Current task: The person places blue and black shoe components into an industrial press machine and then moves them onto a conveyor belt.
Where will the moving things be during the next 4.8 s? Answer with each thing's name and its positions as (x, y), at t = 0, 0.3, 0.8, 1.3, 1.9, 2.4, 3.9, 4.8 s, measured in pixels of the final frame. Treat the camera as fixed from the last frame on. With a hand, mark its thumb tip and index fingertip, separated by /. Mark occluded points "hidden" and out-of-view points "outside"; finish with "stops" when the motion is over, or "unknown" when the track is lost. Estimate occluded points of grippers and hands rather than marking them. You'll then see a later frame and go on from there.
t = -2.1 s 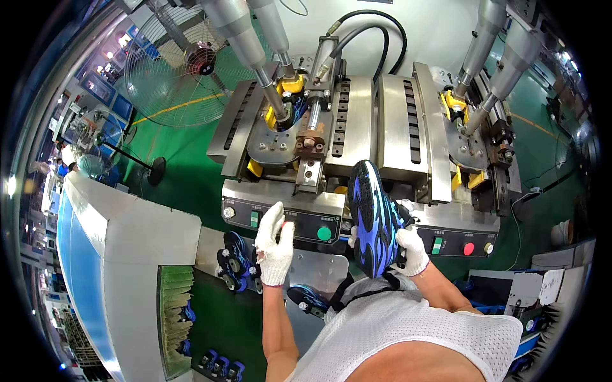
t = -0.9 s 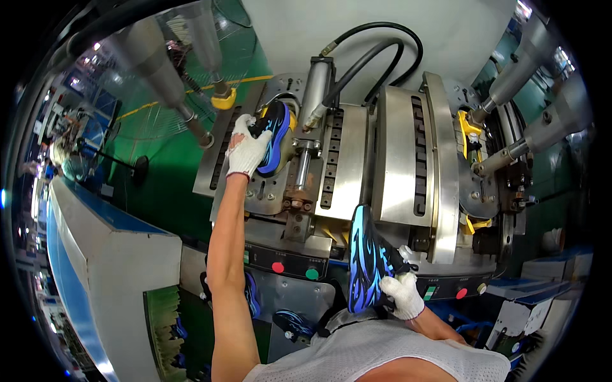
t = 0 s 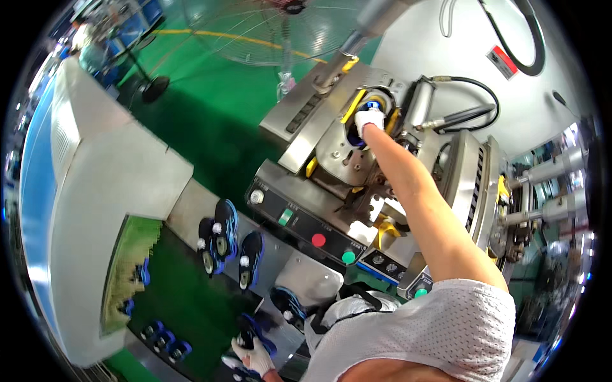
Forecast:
black and blue sneaker: (365, 119) (383, 105) (360, 130) (360, 130) hidden hidden hidden hidden
black and blue sneaker: (254, 336) (259, 321) (260, 327) (260, 327) hidden hidden (281, 311) outside
black and blue sneaker: (290, 308) (290, 308) (290, 308) (290, 308) hidden hidden (303, 313) outside
white, black and teal sneaker: (241, 369) (241, 369) (241, 369) (241, 366) (337, 345) outside hidden (470, 372)
left hand: (256, 344)/(233, 343) (279, 317)/(267, 320) (288, 321)/(269, 319) (249, 368)/(235, 367) (332, 347)/(325, 339) outside/(446, 376) (284, 326)/(266, 311) (444, 380)/(456, 369)
right hand: (353, 119)/(354, 123) (372, 94)/(372, 94) (346, 243)/(347, 212) (295, 328)/(294, 304) (318, 364)/(342, 346) outside (304, 324)/(311, 316) outside

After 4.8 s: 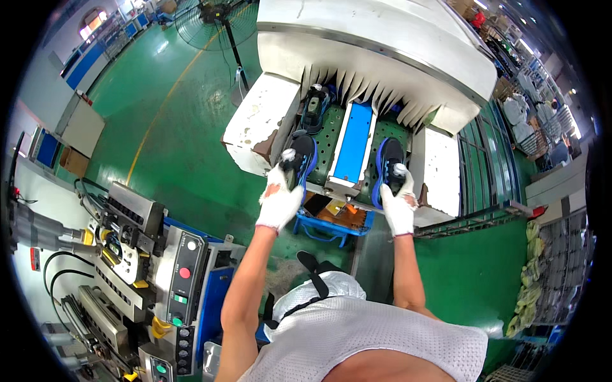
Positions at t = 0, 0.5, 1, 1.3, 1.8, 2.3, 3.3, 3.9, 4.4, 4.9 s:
black and blue sneaker: (300, 164) (304, 141) (304, 141) (304, 141) (304, 141) (304, 141) (304, 141) (304, 141) (304, 141) hidden
black and blue sneaker: (389, 170) (386, 150) (386, 150) (386, 150) (386, 150) (386, 150) (386, 150) (386, 150) (386, 150) hidden
white, black and teal sneaker: (314, 108) (314, 108) (327, 105) (333, 95) hidden hidden hidden hidden hidden hidden
black and blue sneaker: outside outside outside outside outside outside (186, 315) (206, 244) (129, 224) (125, 199)
black and blue sneaker: hidden hidden hidden hidden (107, 236) (107, 236) (107, 236) (120, 230) (121, 276) (239, 372)
left hand: (297, 189)/(280, 168) (308, 173)/(284, 151) (311, 187)/(288, 162) (314, 196)/(292, 173) (257, 314)/(250, 309) outside (153, 340)/(133, 336) (116, 225)/(109, 232) (120, 289)/(110, 283) (237, 372)/(235, 381)
right hand: (382, 183)/(404, 172) (353, 137)/(381, 116) (324, 92)/(332, 86) (321, 84)/(332, 82) (190, 246)/(182, 228) (244, 330)/(234, 323) (182, 336)/(173, 319) (184, 262)/(186, 248) (116, 229)/(121, 223) (114, 218)/(119, 205)

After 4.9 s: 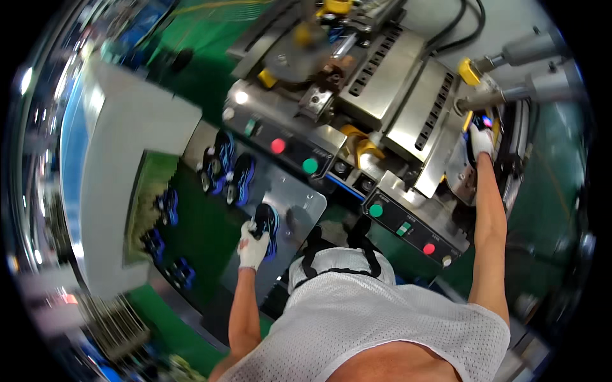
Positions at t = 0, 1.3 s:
black and blue sneaker: (264, 229) (297, 226)
black and blue sneaker: (169, 206) (198, 224)
left hand: (267, 235)/(251, 223) (197, 225)/(190, 225)
right hand: (468, 123)/(476, 129) (345, 251)/(363, 233)

